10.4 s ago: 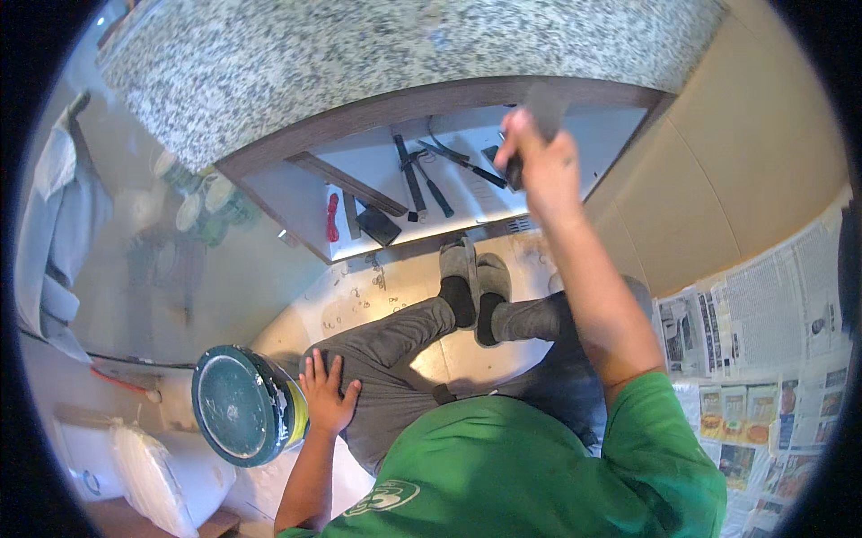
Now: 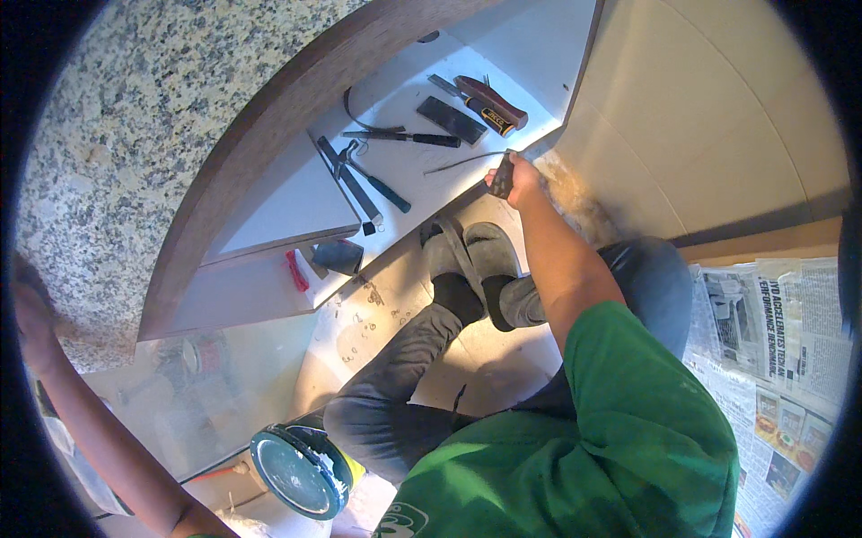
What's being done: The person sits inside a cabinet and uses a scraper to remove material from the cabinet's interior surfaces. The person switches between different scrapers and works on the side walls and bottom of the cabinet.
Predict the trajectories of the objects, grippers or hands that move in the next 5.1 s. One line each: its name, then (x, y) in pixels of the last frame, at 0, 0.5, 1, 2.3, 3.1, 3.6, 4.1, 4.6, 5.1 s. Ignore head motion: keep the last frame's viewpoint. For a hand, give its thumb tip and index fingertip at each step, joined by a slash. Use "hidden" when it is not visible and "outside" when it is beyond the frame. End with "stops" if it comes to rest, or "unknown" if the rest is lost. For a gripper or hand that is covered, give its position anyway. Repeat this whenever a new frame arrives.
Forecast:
flat metal scraper blade: (502, 175) (512, 174) (476, 178) (552, 224) (536, 225) (563, 228) (549, 226) (544, 215) (542, 226)
right hand: (513, 154)/(503, 158) (515, 163)/(500, 169) (479, 153)/(464, 172) (585, 193)/(523, 234) (514, 228)/(510, 253) (566, 242)/(556, 261) (531, 246)/(525, 256) (524, 246)/(512, 233) (507, 269)/(502, 246)

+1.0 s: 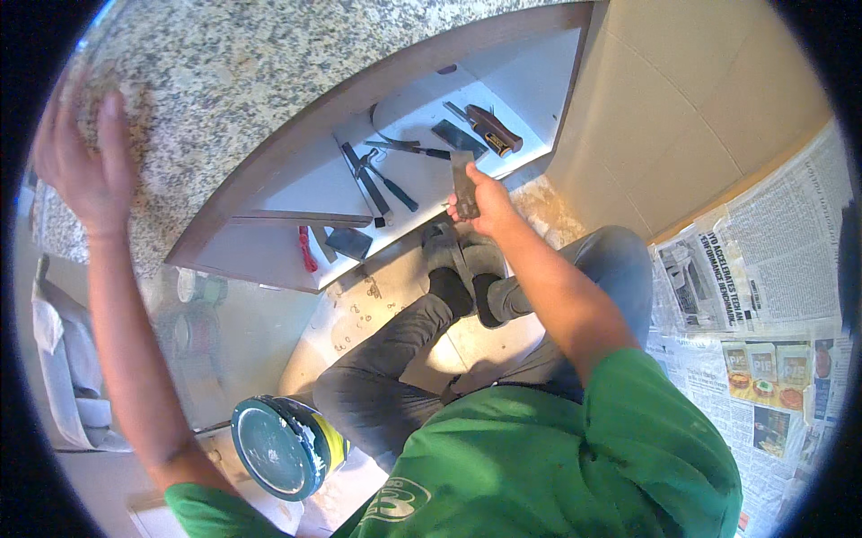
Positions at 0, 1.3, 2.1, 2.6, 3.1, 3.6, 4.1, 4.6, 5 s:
flat metal scraper blade: (465, 186) (519, 193) (508, 196) (525, 190) (517, 194) (514, 190) (512, 195) (503, 194) (492, 200)
left hand: (133, 108)/(114, 94) (506, 211)/(504, 189) (466, 337)/(451, 360) (487, 237)/(473, 208) (499, 229)/(489, 199) (464, 229)/(466, 219) (465, 236)/(464, 237) (469, 246)/(464, 248) (464, 250)/(454, 246)
right hand: (469, 166)/(456, 180) (542, 172)/(498, 199) (493, 196)/(489, 218) (527, 198)/(522, 217) (504, 207)/(500, 218) (500, 214)/(491, 204) (487, 226)/(484, 211) (473, 245)/(476, 221) (465, 248)/(471, 228)

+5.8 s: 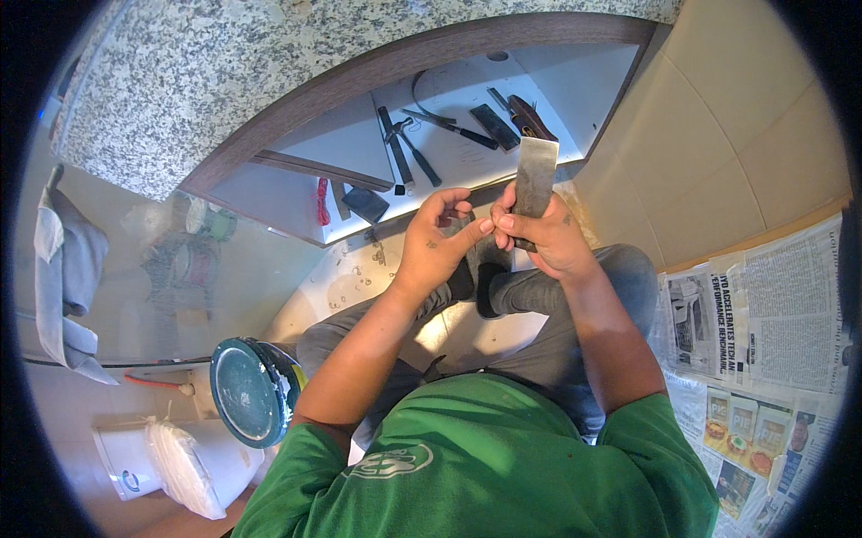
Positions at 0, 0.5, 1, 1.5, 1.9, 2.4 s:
flat metal scraper blade: (533, 191) (534, 185) (513, 195) (508, 193) (515, 192) (485, 195)
left hand: (487, 226)/(465, 196) (488, 226)/(465, 200) (479, 231)/(463, 209) (498, 309)/(502, 293) (654, 529)/(665, 482) (489, 487)/(439, 363)
right hand: (503, 219)/(504, 202) (493, 222)/(502, 204) (487, 229)/(488, 219) (486, 218)/(487, 213) (493, 204)/(496, 213) (468, 211)/(467, 217)

